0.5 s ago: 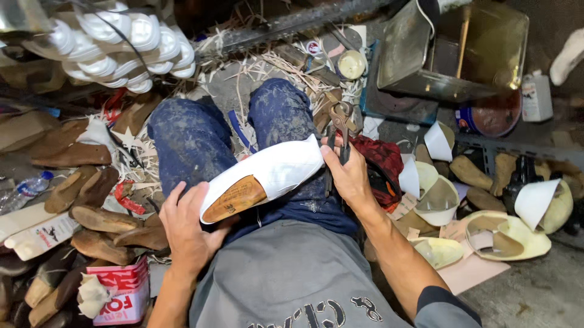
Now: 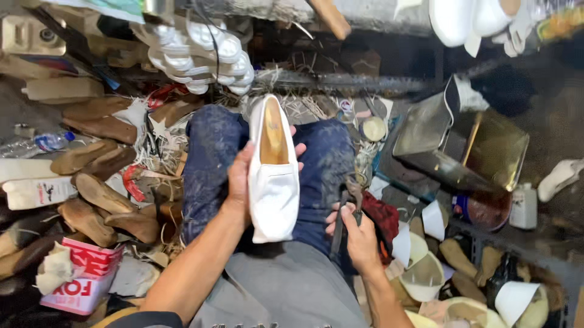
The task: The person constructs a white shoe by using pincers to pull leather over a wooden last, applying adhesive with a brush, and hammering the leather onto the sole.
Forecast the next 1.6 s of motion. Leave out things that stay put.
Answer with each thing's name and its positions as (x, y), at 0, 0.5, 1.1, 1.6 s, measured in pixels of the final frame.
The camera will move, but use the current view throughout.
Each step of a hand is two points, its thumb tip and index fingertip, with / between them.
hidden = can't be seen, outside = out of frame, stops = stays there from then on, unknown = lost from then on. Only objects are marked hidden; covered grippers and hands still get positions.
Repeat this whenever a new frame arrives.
metal pincers: (345, 217) (357, 197) stops
left hand: (252, 147)/(283, 129) (246, 143)/(277, 132) (251, 141)/(286, 132) (257, 146)/(293, 136)
right hand: (346, 211)/(334, 212) (358, 198)/(346, 201) stops

